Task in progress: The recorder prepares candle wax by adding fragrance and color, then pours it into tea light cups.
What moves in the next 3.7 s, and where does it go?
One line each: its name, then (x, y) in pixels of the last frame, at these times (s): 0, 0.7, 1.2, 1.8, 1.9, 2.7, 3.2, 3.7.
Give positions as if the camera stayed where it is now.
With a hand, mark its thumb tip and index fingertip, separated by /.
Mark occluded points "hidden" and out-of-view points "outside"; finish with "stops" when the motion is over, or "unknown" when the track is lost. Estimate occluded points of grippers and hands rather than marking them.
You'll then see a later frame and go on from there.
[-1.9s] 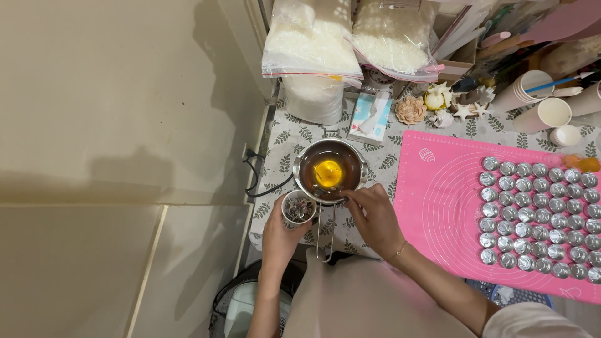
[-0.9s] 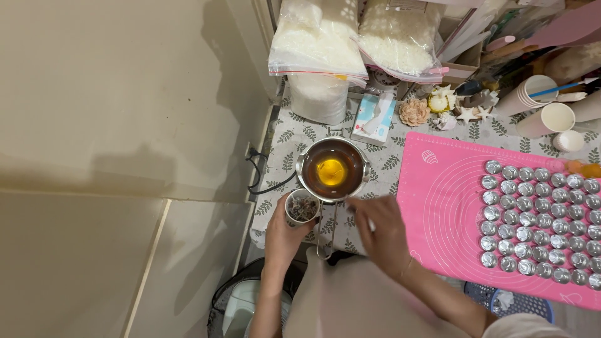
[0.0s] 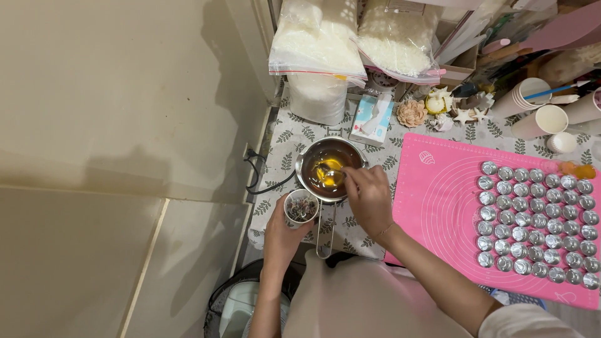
paper cup of used wick tabs: (300, 207) (299, 207) (299, 207) (299, 206) (298, 206) (292, 206) (361, 223) (484, 146)
long metal spoon: (336, 171) (329, 172) (327, 179) (328, 185) (329, 185) (334, 189) (424, 167) (542, 205)
left hand: (312, 222)/(293, 194) (312, 223)/(292, 195) (311, 222)/(292, 194) (310, 221)/(291, 193) (310, 221)/(291, 192) (305, 218)/(284, 194) (362, 242)/(329, 198) (480, 159)/(452, 132)
right hand: (345, 177)/(343, 170) (346, 168)/(343, 165) (346, 176)/(338, 175) (347, 185)/(341, 181) (349, 186)/(342, 181) (358, 195)/(348, 186) (457, 187)/(442, 180) (571, 228)/(552, 219)

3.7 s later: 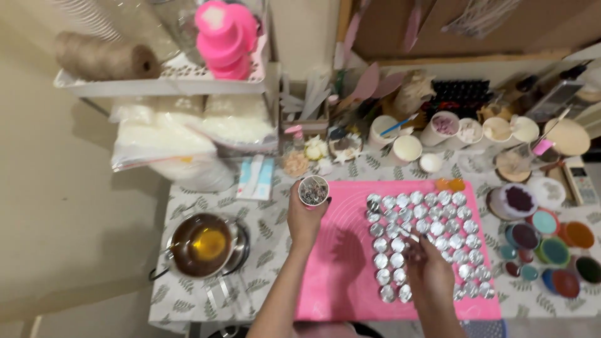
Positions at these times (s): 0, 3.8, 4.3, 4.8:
paper cup of used wick tabs: (313, 192) (341, 153) stops
long metal spoon: (394, 223) (359, 153) stops
small orange dye bottle: hidden (504, 83) (451, 141) (312, 235)
small black bottle cap: hidden (525, 75) (468, 129) hidden
right hand: (425, 237)/(413, 231) (532, 71)/(525, 80) (476, 125)/(466, 126) (323, 216)/(314, 217)

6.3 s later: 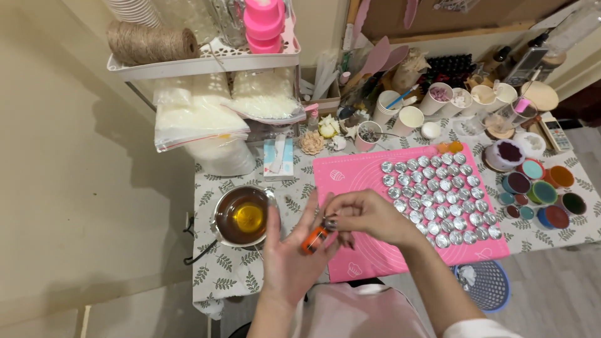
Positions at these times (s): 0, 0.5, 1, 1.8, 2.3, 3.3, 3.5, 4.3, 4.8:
small orange dye bottle: (315, 238) (320, 241) (303, 203) (291, 201) (288, 186) (247, 184) (247, 184) (252, 180) (257, 178)
small black bottle cap: (328, 223) (307, 213) (285, 202) (266, 215) (208, 237) (171, 278) (169, 280) (173, 273) (177, 271)
left hand: (268, 208)/(318, 194) (316, 214)/(335, 215) (287, 213)/(278, 193) (267, 222)/(259, 205) (198, 234)/(220, 240) (151, 282)/(184, 279) (149, 283)/(182, 279) (154, 277)/(185, 272) (157, 274)/(188, 271)
right hand: (355, 208)/(345, 215) (327, 216)/(320, 209) (308, 206)/(297, 200) (294, 203)/(287, 207) (291, 186)/(284, 188) (243, 191)/(254, 188) (243, 191)/(253, 187) (247, 187)/(256, 187) (254, 179)/(261, 182)

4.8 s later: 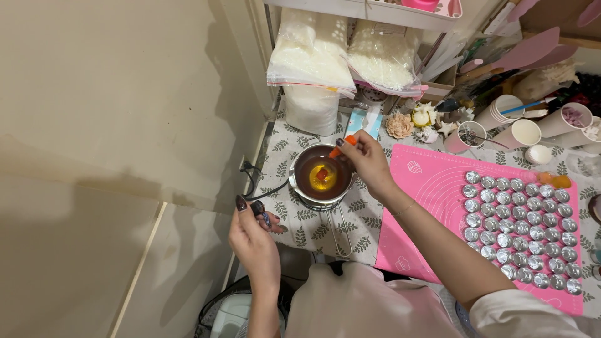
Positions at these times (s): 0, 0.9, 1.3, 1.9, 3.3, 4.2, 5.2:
long metal spoon: (490, 141) (490, 141) (490, 141) (490, 141) (490, 141) (494, 145) (339, 168)
small orange dye bottle: (344, 146) (359, 199) (369, 224) (425, 240) outside hidden hidden
small black bottle cap: (257, 207) (338, 201) (344, 220) (405, 231) hidden hidden hidden
left hand: (241, 203)/(265, 211) (333, 208)/(336, 196) (336, 219)/(339, 217) (427, 242)/(427, 221) (503, 233)/(488, 200) (418, 234)/(404, 209) (333, 222)/(347, 223)
right hand: (341, 145)/(347, 151) (367, 203)/(356, 194) (368, 233)/(365, 218) (424, 247)/(421, 233) outside (514, 145)/(509, 137) (348, 160)/(344, 160)

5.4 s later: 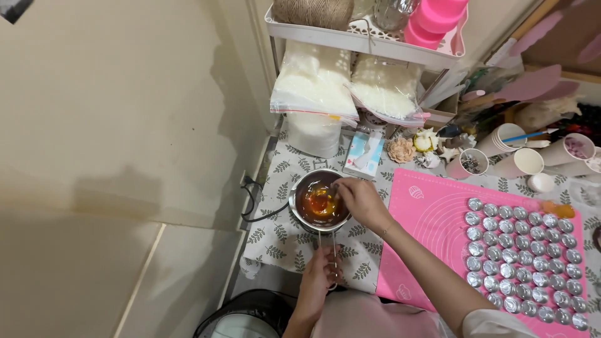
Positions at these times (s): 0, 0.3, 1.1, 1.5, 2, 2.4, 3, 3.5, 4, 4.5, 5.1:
long metal spoon: (333, 192) (337, 194) (344, 190) (345, 183) (340, 193) (335, 193) (344, 197) (343, 194) (333, 191) (333, 193) (349, 190)
left hand: (320, 250)/(340, 251) (312, 248)/(339, 253) (311, 251)/(332, 255) (301, 246)/(313, 242) (334, 254)/(333, 251) (335, 254)/(333, 249) (351, 257)/(353, 258) (349, 258)/(350, 254) (345, 256)/(346, 256) stops
right hand: (343, 185)/(338, 184) (345, 186)/(341, 184) (350, 187)/(346, 185) (350, 184)/(345, 180) (348, 189)/(344, 184) (349, 194)/(342, 188) (353, 210)/(347, 197) (351, 206)/(346, 195) (340, 200)/(334, 191) (339, 206)/(334, 196) (355, 199)/(351, 191)

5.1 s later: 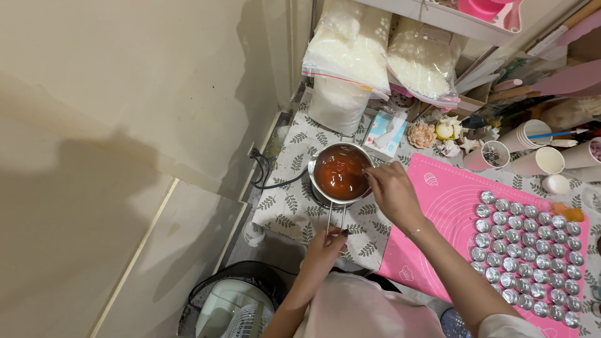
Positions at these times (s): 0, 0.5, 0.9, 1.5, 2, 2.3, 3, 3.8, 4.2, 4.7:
long metal spoon: (360, 171) (360, 171) (354, 165) (363, 168) (358, 161) (356, 158) (357, 153) (432, 164) (506, 184) (504, 186)
steel melting pot with wire handle: (342, 172) (342, 173) (341, 175) (347, 177) (345, 176) (345, 176) (344, 176) (345, 181) (337, 186) (331, 188)
left hand: (344, 236)/(344, 234) (343, 236)/(342, 234) (340, 239)/(340, 235) (343, 236)/(341, 232) (343, 235)/(342, 233) (343, 235)/(342, 232) (344, 234)/(343, 232) (336, 244)/(334, 236) (316, 243)/(315, 236) (311, 244)/(309, 239)
right hand: (368, 179)/(364, 171) (369, 178)/(366, 172) (364, 175)/(360, 166) (381, 160)/(376, 158) (375, 153)/(372, 155) (367, 148)/(366, 149) (373, 144)/(370, 145) (465, 171)/(452, 169) (530, 204)/(522, 197) (531, 212)/(522, 203)

